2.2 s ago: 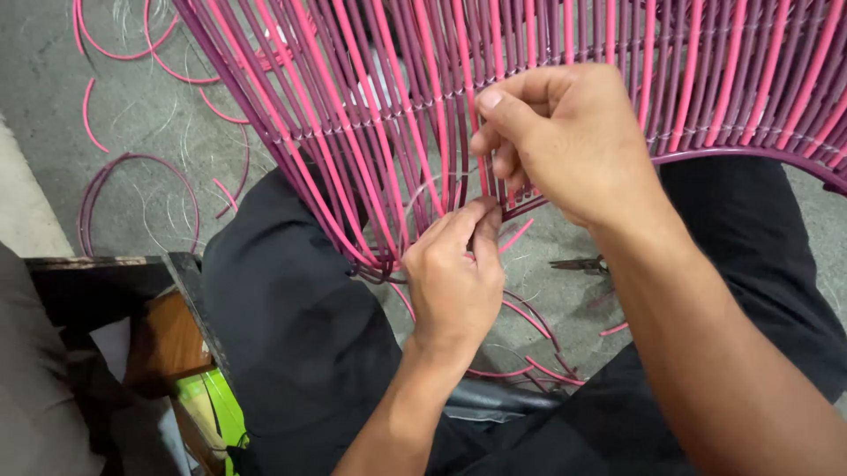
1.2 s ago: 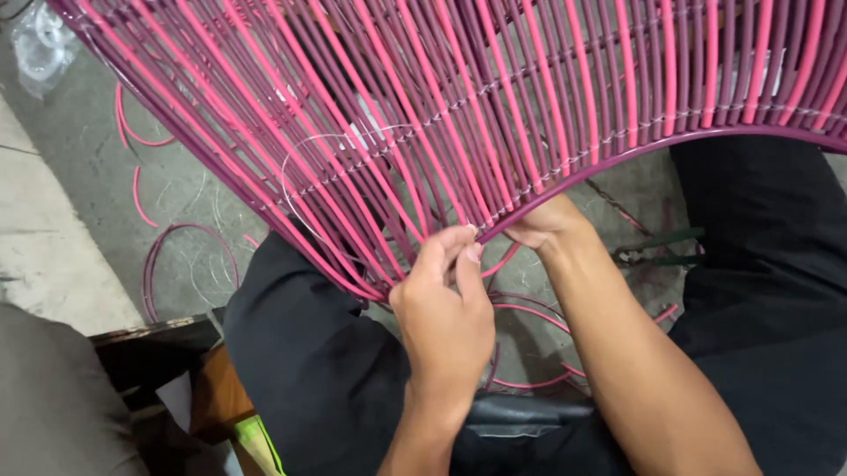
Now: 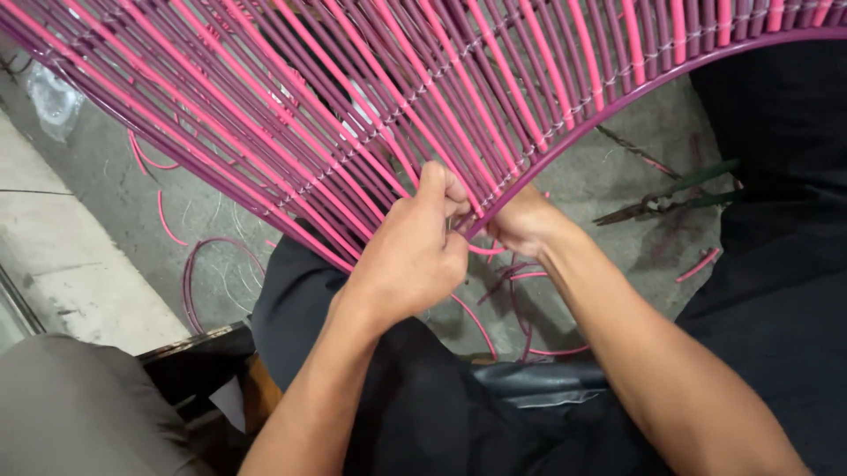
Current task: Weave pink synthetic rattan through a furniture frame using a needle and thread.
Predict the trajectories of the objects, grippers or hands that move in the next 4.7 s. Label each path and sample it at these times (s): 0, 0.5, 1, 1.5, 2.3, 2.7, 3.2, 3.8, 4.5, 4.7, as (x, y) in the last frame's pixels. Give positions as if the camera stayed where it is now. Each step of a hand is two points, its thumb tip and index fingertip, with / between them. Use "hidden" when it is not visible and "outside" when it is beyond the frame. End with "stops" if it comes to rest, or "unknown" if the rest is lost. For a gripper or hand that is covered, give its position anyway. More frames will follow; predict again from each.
pink and purple woven rattan chair frame: (450, 66) (443, 75) (438, 59) (407, 61) (455, 46) (446, 36) (443, 51) (470, 47) (482, 47) (488, 45)
clear nylon thread: (470, 216) (469, 224) (482, 225) (484, 285) (560, 328) (550, 317) (486, 231) (400, 116) (458, 85) (471, 78)
left hand: (451, 231)/(454, 195) (444, 229)/(450, 205) (447, 226)/(440, 198) (428, 233)/(434, 196) (458, 204)/(458, 201) (466, 201)/(466, 194) (453, 239)/(452, 215) (457, 245)/(460, 179) (473, 254)/(479, 189) (473, 254)/(483, 190)
right hand: (456, 186)/(447, 187) (468, 243)/(456, 223) (468, 239)/(470, 233) (637, 397)/(613, 399) (630, 455)/(645, 450) (637, 434)/(641, 442) unknown

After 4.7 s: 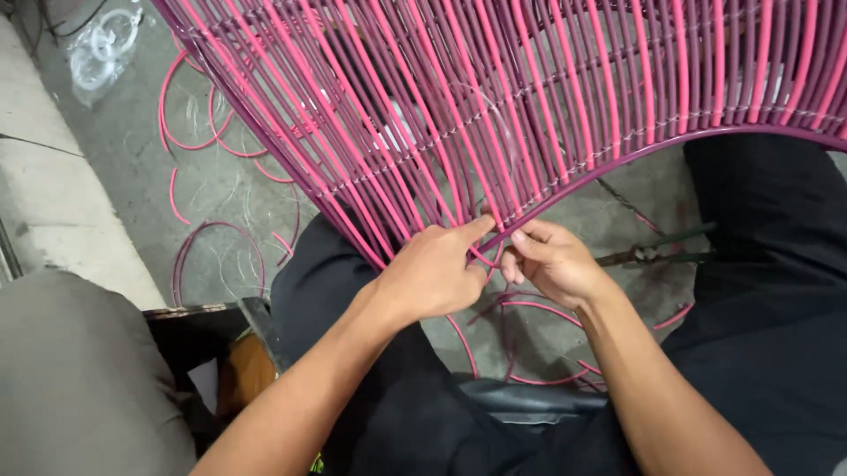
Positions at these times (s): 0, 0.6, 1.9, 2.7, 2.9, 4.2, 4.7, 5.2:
pink and purple woven rattan chair frame: (510, 95) (495, 99) (501, 98) (509, 100) (501, 99) (485, 77) (515, 140) (530, 140)
clear nylon thread: (490, 119) (496, 239) (498, 242) (502, 260) (505, 257) (532, 416) (351, 216) (372, 182)
left hand: (473, 270)/(488, 216) (476, 262)/(493, 224) (485, 268)/(496, 217) (473, 207)/(472, 214) (471, 216)/(464, 240) (467, 209)/(465, 214) (474, 270)/(466, 229) (471, 268)/(468, 209)
right hand: (516, 235)/(497, 234) (491, 245)/(477, 223) (496, 245)/(491, 249) (520, 294)/(512, 297) (533, 291)/(525, 298) outside (299, 148)/(291, 154) (282, 96)/(268, 97)

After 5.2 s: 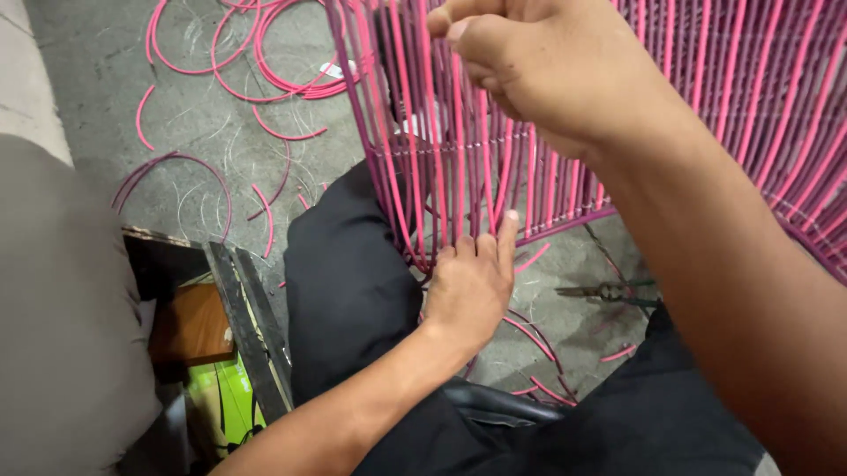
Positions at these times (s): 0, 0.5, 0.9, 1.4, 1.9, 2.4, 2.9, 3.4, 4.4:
pink and purple woven rattan chair frame: (576, 172) (565, 111) (565, 111) (554, 110) (550, 112) (542, 119) (567, 100) (579, 124) (573, 128)
clear nylon thread: (490, 145) (549, 321) (525, 295) (517, 243) (517, 249) (501, 181) (509, 182) (508, 247) (508, 247)
left hand: (492, 267)/(508, 212) (534, 291)/(543, 288) (509, 317)/(510, 324) (510, 255)/(485, 210) (503, 275)/(495, 213) (497, 263)/(492, 214) (482, 265)/(507, 213) (487, 263)/(508, 225) (495, 274)/(499, 255)
right hand: (453, 34)/(434, 30) (820, 435)/(756, 411) (533, 251)/(511, 246) (534, 268)/(516, 262) (544, 269)/(529, 249) (506, 214)/(482, 202) (540, 209)/(502, 209) (519, 247)/(510, 256) (501, 249)/(497, 244)

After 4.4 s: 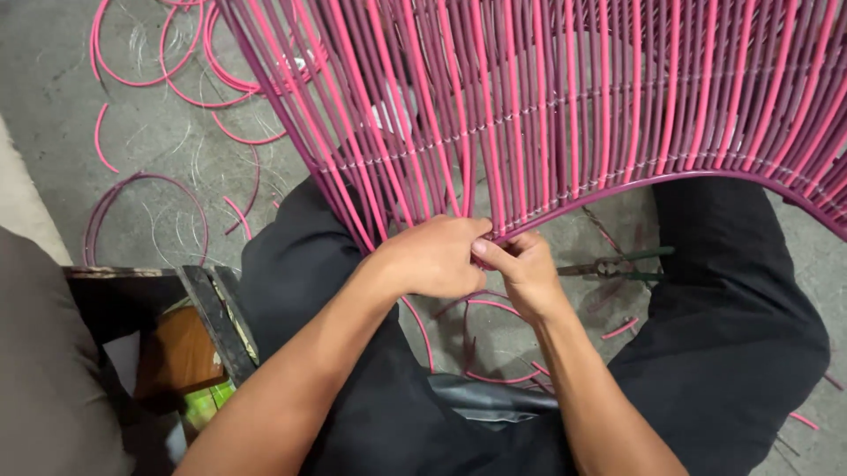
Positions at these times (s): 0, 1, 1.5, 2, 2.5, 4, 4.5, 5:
pink and purple woven rattan chair frame: (543, 103) (539, 105) (543, 104) (531, 110) (531, 109) (529, 116) stops
clear nylon thread: (490, 241) (543, 271) (516, 172) (540, 187) (499, 165) (471, 191) (486, 235) (485, 242)
left hand: (476, 275)/(479, 252) (491, 248)/(487, 198) (491, 219)/(487, 211) (492, 237)/(494, 226) (493, 231)/(488, 222) (484, 243)/(486, 221) (483, 239)/(489, 216) (476, 246)/(485, 221)
right hand: (482, 244)/(478, 238) (573, 293)/(549, 291) (536, 181)/(506, 171) (568, 202)/(529, 182) (513, 174)/(490, 168) (531, 168)/(509, 174) (485, 198)/(469, 205) (477, 208)/(466, 213)

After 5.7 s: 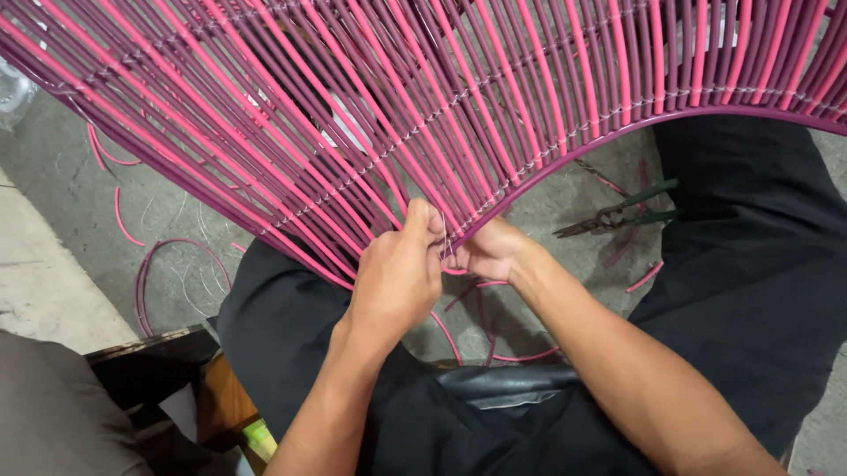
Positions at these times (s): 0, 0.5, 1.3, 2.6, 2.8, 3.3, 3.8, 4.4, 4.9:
pink and purple woven rattan chair frame: (457, 95) (453, 94) (421, 96) (438, 81) (441, 81) (437, 108) (462, 125) (453, 92) (447, 89)
clear nylon thread: (446, 241) (449, 235) (466, 268) (520, 341) (509, 343) (296, 213) (355, 163) (384, 176) (419, 217)
left hand: (436, 245)/(431, 222) (449, 250)/(427, 219) (478, 315)/(445, 240) (468, 265)/(496, 262) (435, 259)/(423, 203) (435, 274)/(425, 232) (447, 288)/(438, 212) (444, 282)/(445, 222) (448, 274)/(445, 226)
right hand: (437, 209)/(425, 223) (447, 245)/(428, 231) (543, 321)/(525, 333) (576, 457)/(571, 436) (518, 464)/(525, 449) (204, 88)/(260, 135) (241, 23)/(247, 69) (490, 228)/(474, 229) (453, 227)/(438, 209)

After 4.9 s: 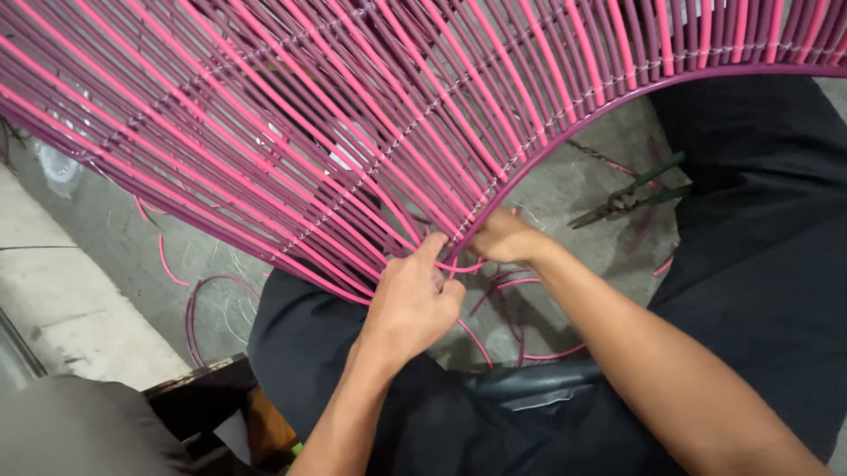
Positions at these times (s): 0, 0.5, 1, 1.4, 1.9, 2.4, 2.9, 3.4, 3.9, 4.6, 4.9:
pink and purple woven rattan chair frame: (430, 106) (435, 111) (435, 107) (438, 114) (433, 118) (421, 109) (366, 105) (363, 106) (386, 90) (372, 111) (384, 105)
clear nylon thread: (418, 229) (451, 258) (461, 245) (468, 253) (479, 273) (500, 284) (510, 309) (515, 295) (519, 315) (492, 279) (495, 287)
left hand: (449, 282)/(443, 236) (448, 293)/(453, 253) (451, 294)/(447, 233) (447, 295)/(445, 239) (412, 252)/(399, 222) (452, 259)/(458, 279) (424, 261)/(430, 250) (417, 256)/(434, 260) (428, 225)/(366, 199) (393, 207)/(384, 228) (418, 229)/(430, 248)
right hand: (456, 234)/(439, 219) (457, 269)/(437, 250) (449, 262)/(464, 223) (460, 267)/(470, 247) (502, 297)/(495, 302) (534, 321)/(528, 327) (530, 339)/(532, 336) (548, 349)/(549, 343) (548, 361)/(548, 357) (555, 359)/(556, 353) (553, 371)/(552, 365)

